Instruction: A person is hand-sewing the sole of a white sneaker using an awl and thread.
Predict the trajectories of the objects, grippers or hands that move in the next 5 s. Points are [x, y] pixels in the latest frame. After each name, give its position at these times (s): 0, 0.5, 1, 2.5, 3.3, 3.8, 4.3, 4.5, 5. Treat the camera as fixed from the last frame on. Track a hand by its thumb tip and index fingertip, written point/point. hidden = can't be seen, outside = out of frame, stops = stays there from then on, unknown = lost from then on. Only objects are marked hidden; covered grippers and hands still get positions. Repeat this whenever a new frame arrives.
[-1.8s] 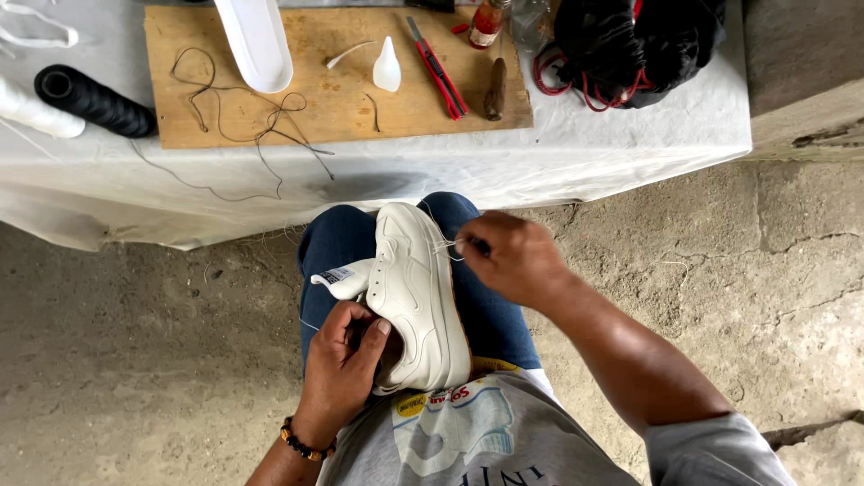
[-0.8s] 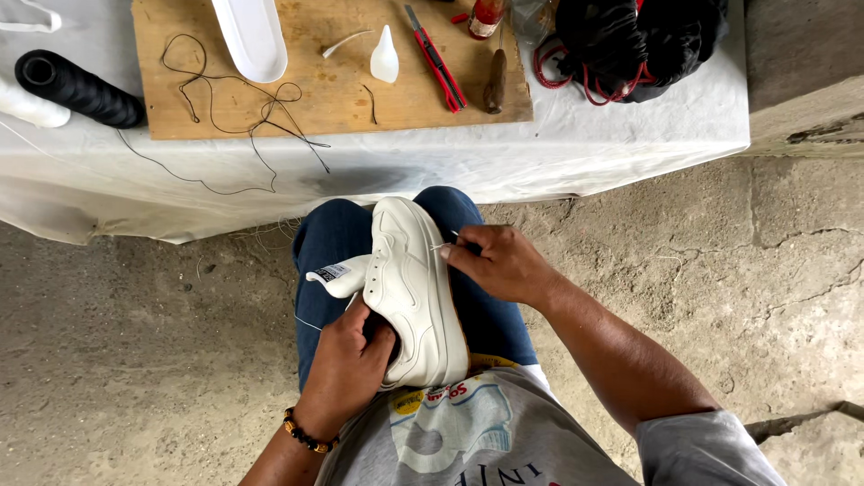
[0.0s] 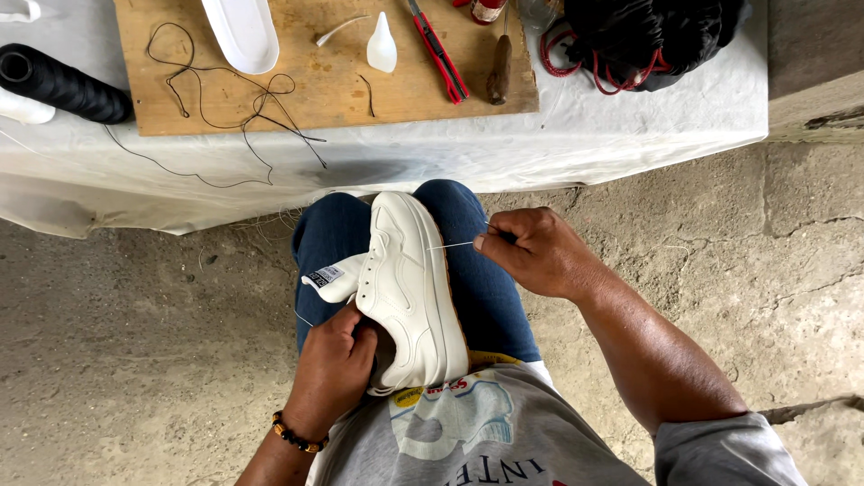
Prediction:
black-handled stitching awl: [504, 235] [507, 221] [469, 264] [445, 253] [447, 246] [439, 248] [442, 245] [439, 245] [469, 236]
white sewing thread: [456, 244] [462, 225] [463, 224] [463, 224] [351, 298] [351, 302] [301, 341] [301, 341] [453, 233]
left hand: [363, 328]/[381, 321] [373, 313]/[393, 292] [421, 298]/[418, 267] [423, 303]/[424, 276] [353, 326]/[353, 323] [369, 328]/[381, 330] [405, 264]/[417, 261] [403, 264]/[410, 257] [395, 286]/[398, 267]
right hand: [480, 241]/[514, 256] [495, 232]/[487, 215] [456, 263]/[438, 246] [445, 252]/[431, 256] [447, 256]/[437, 249] [441, 252]/[446, 240] [435, 242]/[427, 237] [433, 244]/[427, 239] [434, 258]/[477, 229]

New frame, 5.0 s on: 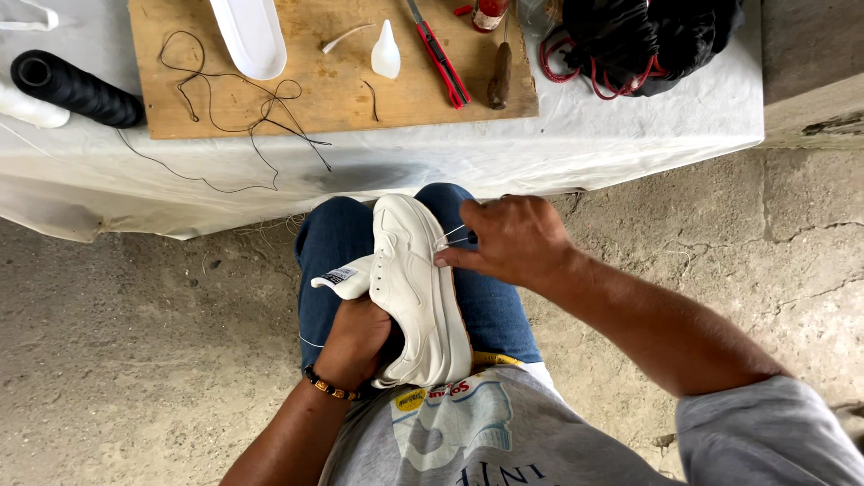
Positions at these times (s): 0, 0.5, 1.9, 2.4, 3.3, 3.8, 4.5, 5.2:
black-handled stitching awl: [471, 238] [496, 239] [485, 240] [634, 183] [490, 245] [593, 169] [473, 227] [469, 227]
white sewing thread: [455, 235] [464, 244] [463, 240] [503, 209] [458, 237] [468, 221] [443, 230] [441, 232]
left hand: [398, 287]/[401, 269] [369, 307]/[382, 287] [385, 327]/[391, 302] [402, 334]/[404, 293] [379, 332]/[386, 319] [380, 330]/[385, 316] [378, 332]/[382, 322] [362, 335]/[363, 322]
right hand: [437, 259]/[479, 231] [495, 239]/[482, 254] [488, 247]/[477, 257] [652, 185]/[619, 149] [469, 243]/[472, 238] [585, 152]/[578, 141] [455, 231]/[455, 226] [456, 233]/[451, 219]

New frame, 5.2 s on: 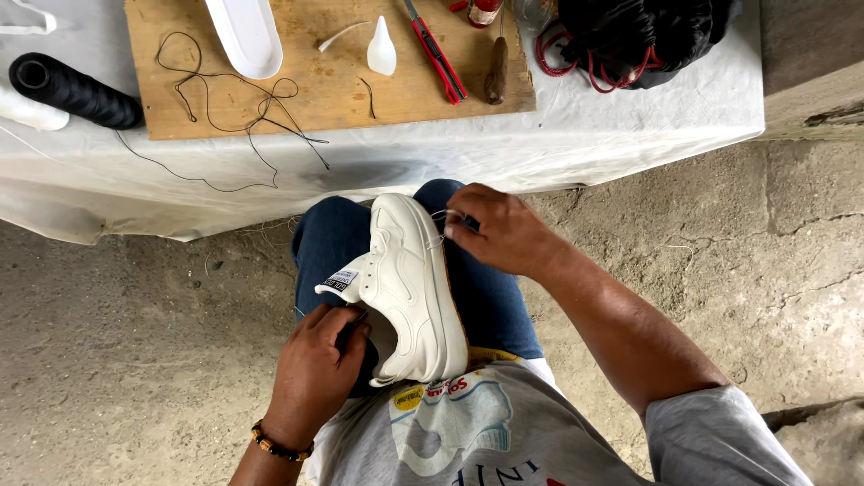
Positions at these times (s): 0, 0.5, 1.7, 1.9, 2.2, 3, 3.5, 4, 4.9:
black-handled stitching awl: [467, 221] [457, 230] [454, 248] [448, 251] [448, 254] [519, 241] [472, 263] [471, 265] [448, 253]
white sewing thread: [439, 227] [443, 227] [447, 244] [439, 247] [440, 247] [468, 214] [458, 210] stops
left hand: [362, 330]/[363, 318] [358, 329]/[360, 329] [372, 324]/[370, 310] [354, 309]/[340, 312] [326, 292]/[300, 317] [362, 324]/[349, 305] [432, 295]/[422, 266] stops
right hand: [454, 227]/[449, 213] [456, 230]/[446, 218] [417, 267]/[460, 244] [411, 269]/[457, 251] [413, 268]/[457, 255] [506, 241]/[503, 211] [457, 264]/[442, 246] [458, 264]/[439, 249] [446, 252]/[430, 252]

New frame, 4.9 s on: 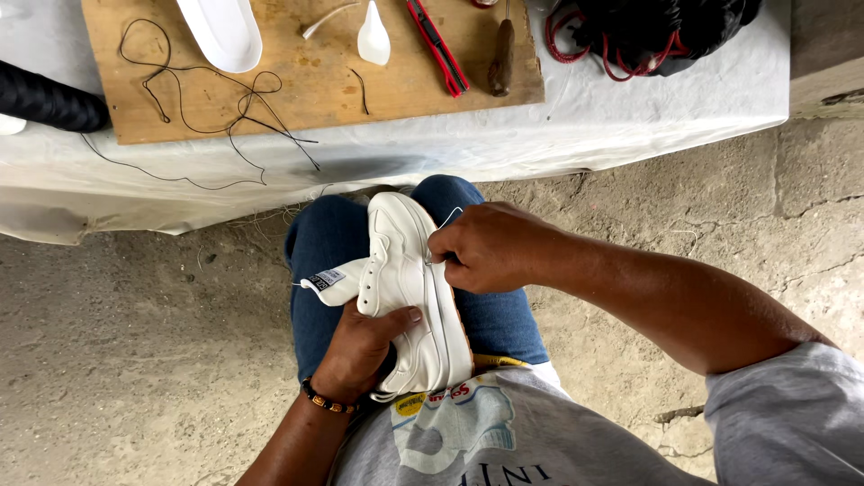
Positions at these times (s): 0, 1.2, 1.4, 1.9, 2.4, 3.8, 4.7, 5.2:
white sneaker: [413, 293] [412, 321] [413, 317] [412, 319] [410, 327] [429, 346] stops
black-handled stitching awl: [447, 258] [438, 254] [441, 253] [442, 253] [472, 276] [507, 264] [611, 316] [535, 262]
white sewing thread: [451, 215] [453, 212] [453, 208] [452, 209] [454, 232] [466, 257] [495, 290] [481, 268]
left hand: [427, 309]/[420, 278] [365, 330]/[374, 338] [392, 289]/[403, 303] [388, 277]/[396, 272] [394, 283]/[399, 262] [332, 339]/[338, 339] [383, 309]/[375, 282] [462, 268]/[471, 260]
right hand: [444, 258]/[428, 256] [440, 260]/[446, 248] [437, 256]/[434, 244] [434, 259]/[436, 245] [459, 283]/[453, 290] [489, 283]/[480, 280] [558, 355]/[533, 316] [498, 298]/[494, 232]

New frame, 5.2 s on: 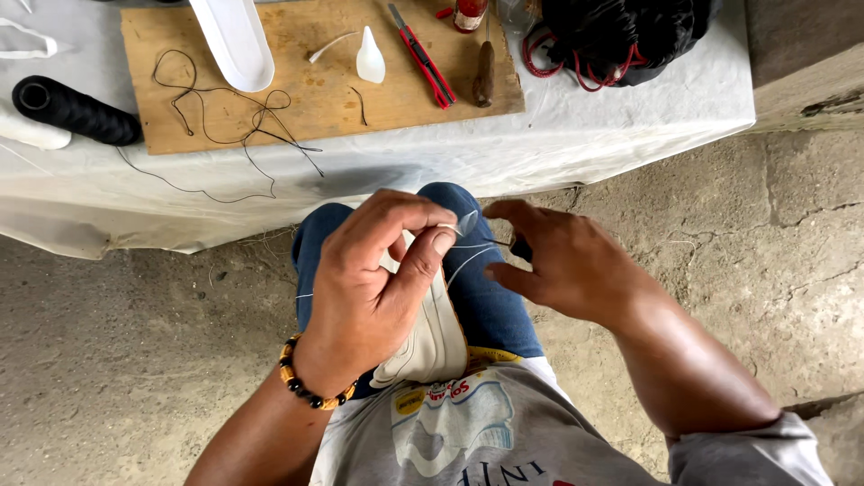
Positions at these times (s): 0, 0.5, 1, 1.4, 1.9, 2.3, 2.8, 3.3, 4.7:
black-handled stitching awl: [520, 247] [502, 236] [593, 213] [584, 237] [512, 279] [539, 260] [605, 214] [450, 233] [450, 260]
white sewing thread: [470, 251] [457, 233] [475, 232] [492, 246] [495, 166] [651, 145] [457, 204] [434, 225] [443, 255]
left hand: [446, 234]/[453, 227] [443, 206]/[448, 175] [373, 305]/[373, 292] [463, 249]/[470, 234] [487, 200]/[504, 188] [515, 121]/[531, 111] [395, 232]/[394, 198] [385, 316]/[379, 313] [363, 317]/[353, 325]
right hand: [488, 281]/[482, 223] [460, 248]/[461, 252] [541, 217]/[544, 209] [527, 244]/[531, 241] [496, 300]/[496, 264] [492, 306]/[476, 282] [547, 209]/[550, 209] [449, 239]/[439, 216] [417, 274]/[452, 253]

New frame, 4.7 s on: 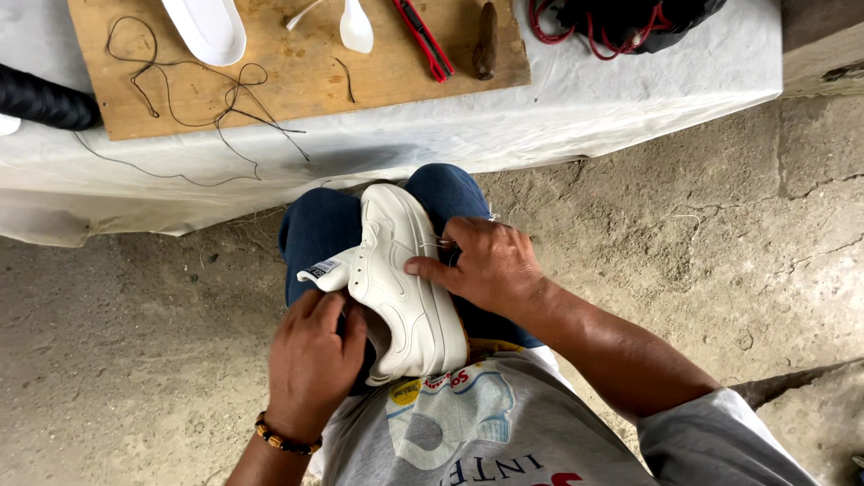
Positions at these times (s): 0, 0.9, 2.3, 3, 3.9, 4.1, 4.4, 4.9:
black-handled stitching awl: [447, 248] [474, 235] [462, 261] [438, 247] [442, 243] [438, 245] stops
white sewing thread: [439, 243] [294, 282] [460, 224] [460, 224] [349, 307] [333, 322] [348, 295] [301, 315]
left hand: [355, 311]/[345, 319] [282, 306]/[281, 299] [424, 293]/[412, 260] [419, 291]/[412, 265] [354, 327]/[355, 318] [317, 352]/[321, 337] [364, 317]/[373, 322] [395, 291]/[406, 284]
right hand: [411, 265]/[449, 240] [440, 242]/[456, 240] [451, 260]/[428, 245] [439, 245]/[423, 251] [444, 254]/[433, 247] [440, 257]/[432, 240] [434, 254]/[437, 238] [429, 251]/[428, 237]

